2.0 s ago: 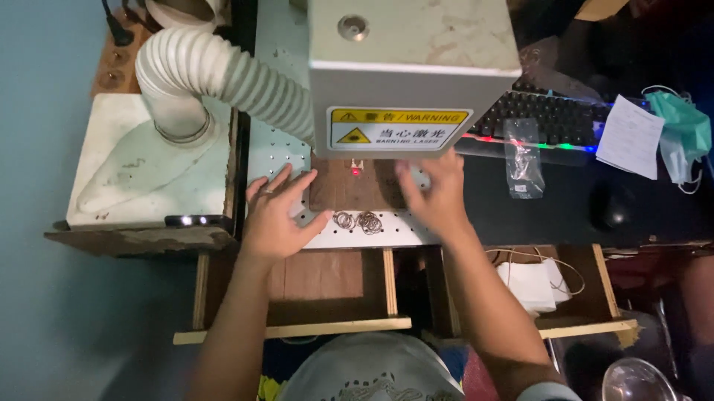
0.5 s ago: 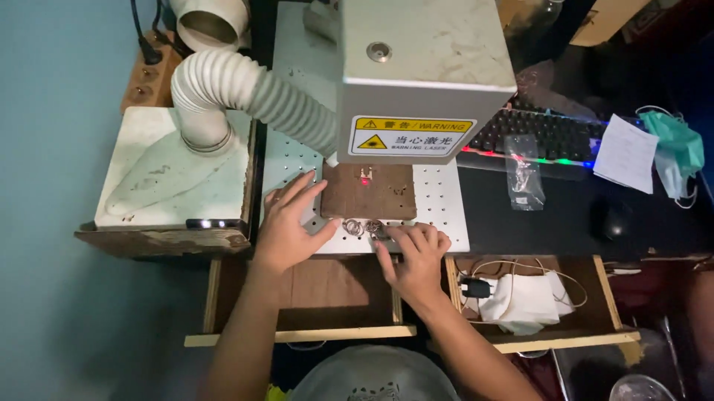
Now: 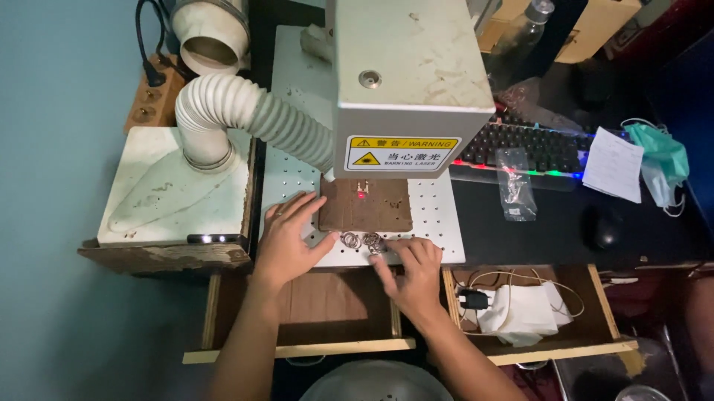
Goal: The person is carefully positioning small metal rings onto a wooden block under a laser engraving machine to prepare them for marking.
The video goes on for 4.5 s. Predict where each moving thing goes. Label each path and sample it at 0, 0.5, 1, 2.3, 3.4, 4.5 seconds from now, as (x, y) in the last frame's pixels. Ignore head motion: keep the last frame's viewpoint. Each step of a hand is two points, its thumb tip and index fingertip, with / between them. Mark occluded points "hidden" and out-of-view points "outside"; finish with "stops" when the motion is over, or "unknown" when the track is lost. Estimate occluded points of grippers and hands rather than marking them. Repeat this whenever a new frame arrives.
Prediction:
small metal ring: hidden hidden hidden hidden (388, 244) (366, 209)
left hand: (334, 235)/(326, 198) (335, 236)/(324, 200) (335, 236)/(323, 200) (334, 232)/(323, 198) (386, 252)/(387, 243) (360, 225)/(356, 213)
right hand: (375, 257)/(385, 245) (373, 252)/(380, 244) (364, 254)/(388, 242) (384, 245)/(391, 245) (402, 243)/(393, 249) (376, 213)/(374, 208)

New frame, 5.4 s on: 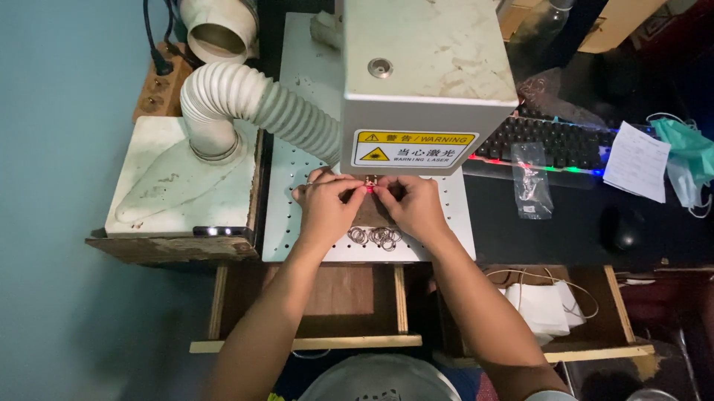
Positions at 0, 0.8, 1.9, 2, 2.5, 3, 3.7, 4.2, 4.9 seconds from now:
left hand: (362, 189)/(362, 187) (361, 189)/(361, 186) (361, 191)/(359, 188) (361, 190)/(360, 187) (358, 193)/(354, 182) (341, 227)/(326, 189) (342, 229)/(329, 191) (342, 229)/(328, 192) (343, 231)/(322, 190)
right hand: (379, 191)/(379, 186) (380, 190)/(381, 187) (376, 192)/(376, 186) (374, 191)/(375, 185) (388, 193)/(394, 189) (401, 231)/(413, 191) (401, 232)/(415, 193) (402, 232)/(414, 193) (406, 237)/(421, 195)

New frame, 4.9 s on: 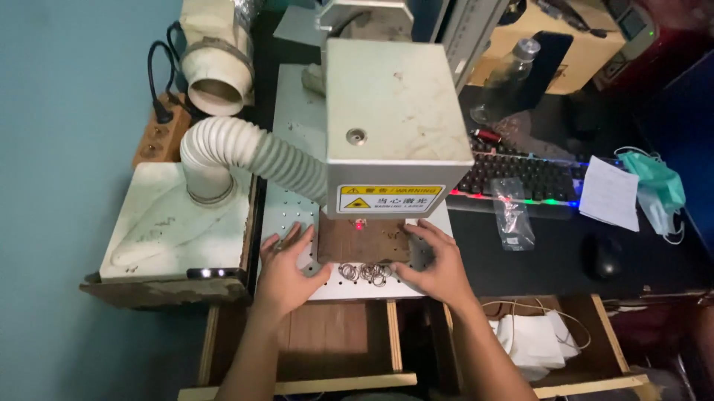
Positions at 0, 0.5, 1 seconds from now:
right hand: (394, 270)/(406, 228) (415, 236)/(417, 220) (374, 216)/(363, 214)

